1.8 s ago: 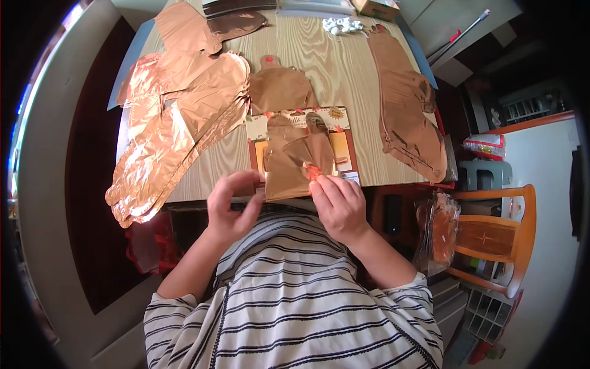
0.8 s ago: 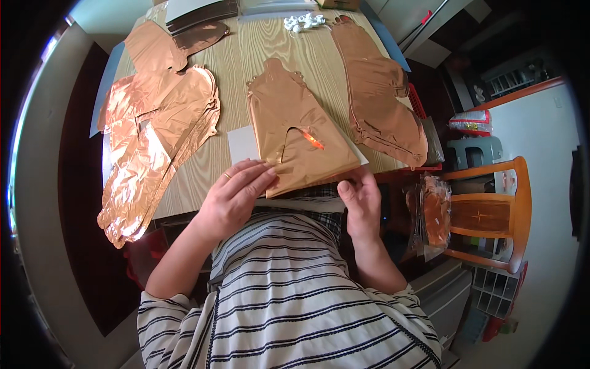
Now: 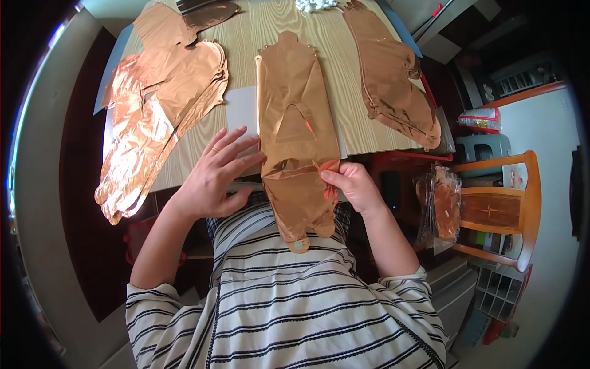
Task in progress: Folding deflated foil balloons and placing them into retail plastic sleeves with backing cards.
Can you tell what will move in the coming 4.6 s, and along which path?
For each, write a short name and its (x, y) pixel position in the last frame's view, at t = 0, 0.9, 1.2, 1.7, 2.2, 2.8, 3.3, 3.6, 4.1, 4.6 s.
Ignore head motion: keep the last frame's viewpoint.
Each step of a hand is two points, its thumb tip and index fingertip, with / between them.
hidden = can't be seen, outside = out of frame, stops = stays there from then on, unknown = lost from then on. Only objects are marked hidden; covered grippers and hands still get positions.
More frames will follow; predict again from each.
copper foil balloon: (295, 138) (282, 124) (279, 111) (280, 112) (285, 90) (284, 84) (287, 96) (283, 74) (288, 115) (284, 117)
backing card with hang hole: (244, 115) (244, 115) (244, 115) (244, 115) (244, 115) (244, 115) (244, 115) (244, 115) (238, 125) (360, 59)
left hand: (241, 180)/(261, 155) (262, 174)/(263, 159) (257, 174)/(259, 162) (250, 166)/(253, 154) (263, 152)/(266, 143) (289, 150)/(298, 125) (273, 67)/(280, 40) (312, 142)/(304, 98) (284, 189)/(304, 159) (277, 177)/(285, 152)
right hand: (323, 173)/(320, 177) (312, 164)/(305, 140) (314, 160)/(305, 141) (334, 153)/(329, 138) (329, 133)/(329, 118) (285, 188)/(272, 154) (283, 187)/(262, 152) (305, 161)/(302, 139) (334, 164)/(332, 176) (394, 93)/(388, 95)

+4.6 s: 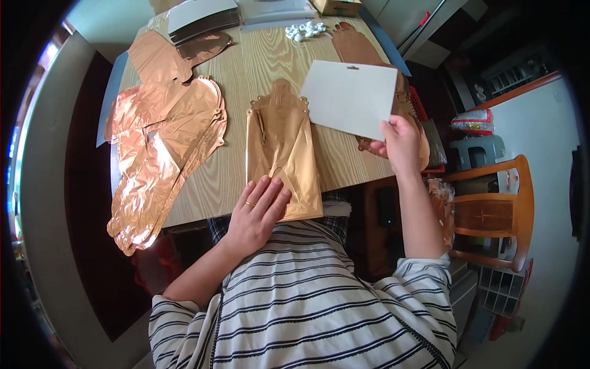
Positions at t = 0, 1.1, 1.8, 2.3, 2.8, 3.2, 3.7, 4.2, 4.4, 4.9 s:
copper foil balloon: (282, 155) (276, 158) (279, 159) (291, 185) (294, 202) (298, 232) (298, 249) (294, 169) (297, 167) (299, 168)
backing card with hang hole: (350, 99) (278, 186) (275, 189) (287, 216) (289, 226) (292, 241) (292, 254) (292, 179) stops
left hand: (278, 210)/(285, 188) (276, 204)/(273, 168) (251, 175)/(223, 135) (258, 197)/(239, 147) (255, 198)/(258, 175) (249, 218)/(252, 210) (250, 223)/(241, 225) (276, 152)/(266, 125) (290, 166)/(289, 131) (291, 171)/(289, 134)
right hand: (383, 123)/(378, 125) (321, 199)/(322, 184) (329, 208)/(328, 191) (326, 190)/(327, 155) (333, 199)/(327, 177) (341, 213)/(337, 199) (343, 216)/(344, 208) (313, 136)/(314, 136) (312, 134)/(315, 133) (333, 193)/(342, 211)

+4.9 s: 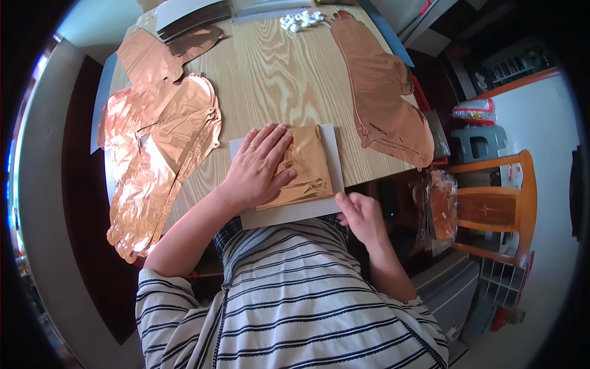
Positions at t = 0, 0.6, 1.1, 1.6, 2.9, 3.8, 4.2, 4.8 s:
copper foil balloon: (299, 168) (290, 175) (288, 176) (284, 164) (282, 155) (272, 149) (272, 157) (274, 156)
backing card with hang hole: (289, 177) (287, 182) (289, 185) (285, 171) (281, 170) (276, 167) stops
left hand: (291, 171)/(287, 132) (284, 155)/(284, 128) (281, 131)/(267, 142) (274, 132)/(264, 117) (281, 172)/(278, 133) (295, 196)/(269, 147) (287, 197)/(258, 152) (280, 174)/(249, 136)
right hand: (334, 193)/(345, 210) (326, 197)/(320, 200) (337, 195)/(332, 199) (325, 182)/(325, 191) (284, 156)/(295, 117) stops

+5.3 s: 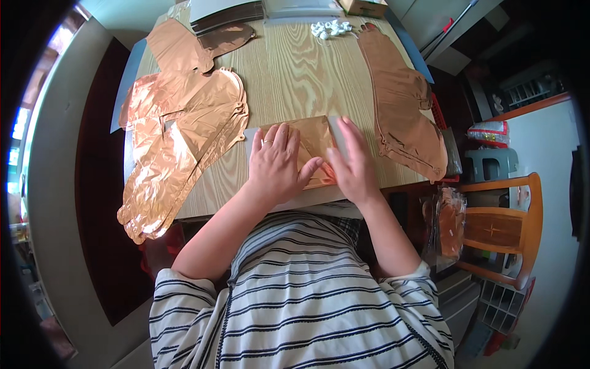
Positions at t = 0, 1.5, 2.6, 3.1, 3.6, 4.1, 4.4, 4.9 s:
copper foil balloon: (306, 152) (309, 153) (307, 161) (307, 177) (303, 162) (297, 151) (295, 154) (301, 157)
backing card with hang hole: (300, 166) (305, 166) (360, 165) (351, 139) (298, 145) stops
left hand: (317, 160)/(296, 132) (311, 150)/(293, 122) (288, 126)/(281, 138) (297, 136)/(292, 147) (295, 130)/(282, 138) (283, 117)/(270, 124) (262, 129)/(251, 129) (275, 151)/(276, 126)
right hand: (329, 154)/(339, 129) (344, 188)/(337, 190) (403, 177)/(390, 170) (385, 164)/(379, 158) (336, 140)/(337, 125) (309, 131)/(304, 107) (310, 138)/(308, 113) (320, 144)/(324, 117)

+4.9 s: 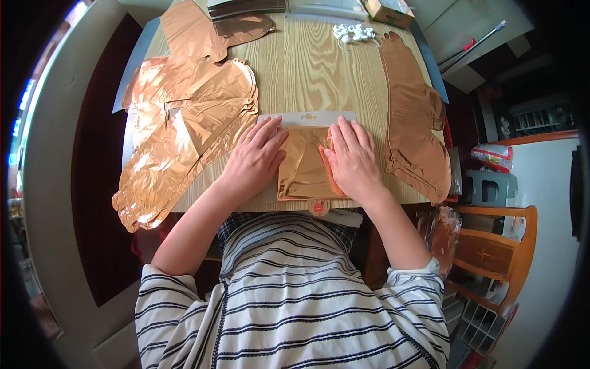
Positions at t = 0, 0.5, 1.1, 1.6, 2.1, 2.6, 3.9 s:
left hand: (282, 154)/(286, 128) (290, 166)/(297, 136) (286, 188)/(300, 171) (287, 180)/(298, 161) (285, 179)/(294, 164) (285, 182)/(294, 164) (279, 141)/(288, 133)
right hand: (328, 152)/(337, 125) (330, 142)/(333, 118) (329, 141)/(333, 118) (328, 142)/(334, 118) (352, 46)/(354, 46) (353, 50)/(356, 48) (334, 204)/(335, 168)

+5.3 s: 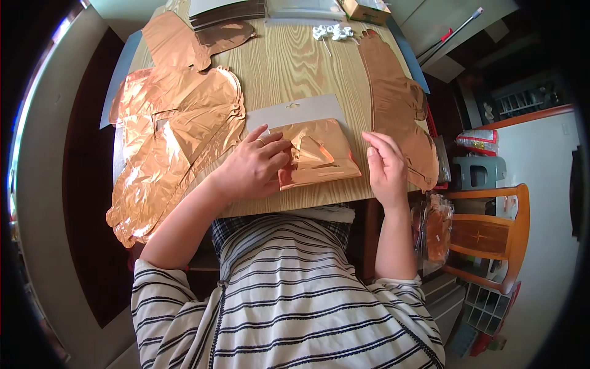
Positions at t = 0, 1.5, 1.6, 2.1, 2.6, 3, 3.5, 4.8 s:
copper foil balloon: (312, 154) (308, 151) (307, 149) (304, 146) (302, 148) (296, 150) (293, 152) (291, 152)
left hand: (278, 175)/(289, 155) (301, 117)/(288, 119) (301, 120)/(292, 115) (294, 112)/(292, 109) (292, 110)/(289, 108) (289, 115)/(282, 110) (286, 115)/(275, 109) (296, 174)/(274, 132)
right hand: (366, 147)/(364, 138) (353, 151)/(357, 143) (354, 150)/(358, 142) (348, 150)/(350, 141) (323, 135)/(322, 107) (305, 143)/(316, 110) (297, 143)/(306, 103) (294, 147)/(304, 108)

